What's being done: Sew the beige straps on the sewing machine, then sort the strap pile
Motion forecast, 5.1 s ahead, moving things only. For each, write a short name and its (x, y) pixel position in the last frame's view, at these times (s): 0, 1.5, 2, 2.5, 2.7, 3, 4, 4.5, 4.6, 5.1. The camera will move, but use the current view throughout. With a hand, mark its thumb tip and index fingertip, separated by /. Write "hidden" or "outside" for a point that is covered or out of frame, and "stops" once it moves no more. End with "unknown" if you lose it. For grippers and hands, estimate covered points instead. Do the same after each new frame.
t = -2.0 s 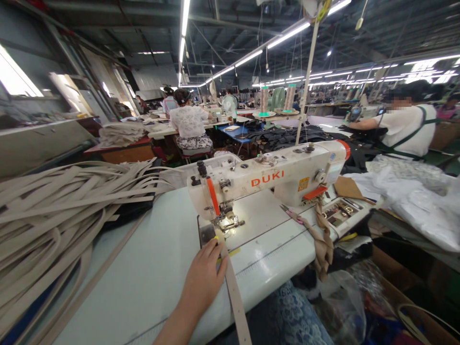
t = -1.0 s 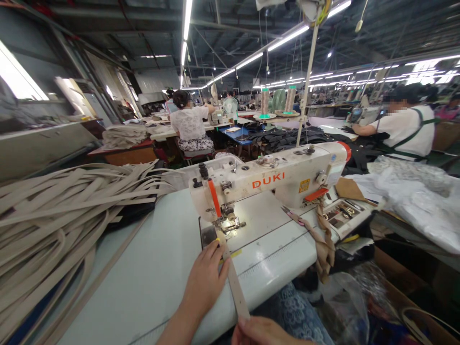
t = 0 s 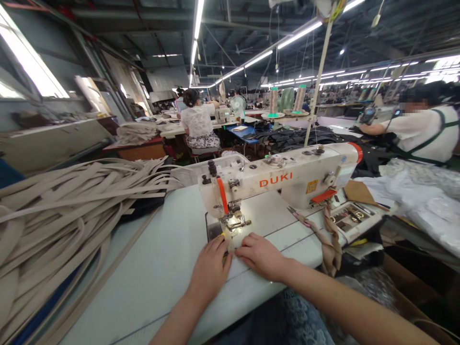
beige strap: (229, 242) (227, 232) (227, 233) (227, 232) (229, 232) (229, 232) (228, 231) (188, 216) stops
left hand: (230, 251)/(229, 242) (224, 237)/(228, 232) (224, 234)/(228, 231) (224, 235)/(227, 231) (224, 235)/(227, 231) (225, 235)/(226, 230) (217, 214)/(223, 214) (216, 235)/(217, 234) (216, 235)/(219, 235) (217, 236)/(226, 233)
right hand: (238, 259)/(238, 258) (232, 236)/(232, 236) (233, 235)/(233, 237) (232, 234)/(233, 236) (233, 232)/(234, 234) (233, 230)/(235, 233) (234, 230)/(235, 233) (231, 233)/(231, 236) stops

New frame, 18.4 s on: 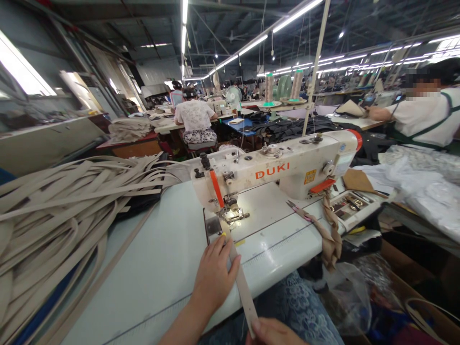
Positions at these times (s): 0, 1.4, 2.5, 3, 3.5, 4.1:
beige strap: (241, 280) (228, 237) (225, 226) stops
left hand: (237, 255)/(233, 240) (228, 243)/(229, 235) (221, 230)/(227, 226) stops
right hand: (256, 320)/outside (237, 249)/(238, 249) (231, 232)/(230, 229) (232, 230)/(231, 229) stops

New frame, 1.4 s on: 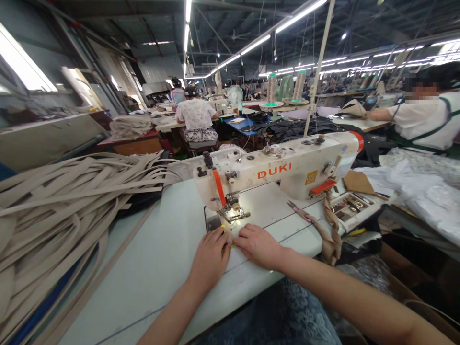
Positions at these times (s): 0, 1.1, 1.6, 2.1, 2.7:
beige strap: (229, 236) (225, 224) stops
left hand: (228, 241)/(230, 234) (222, 229)/(228, 224) stops
right hand: (237, 248)/(238, 247) (232, 231)/(230, 228) (233, 229)/(231, 228) stops

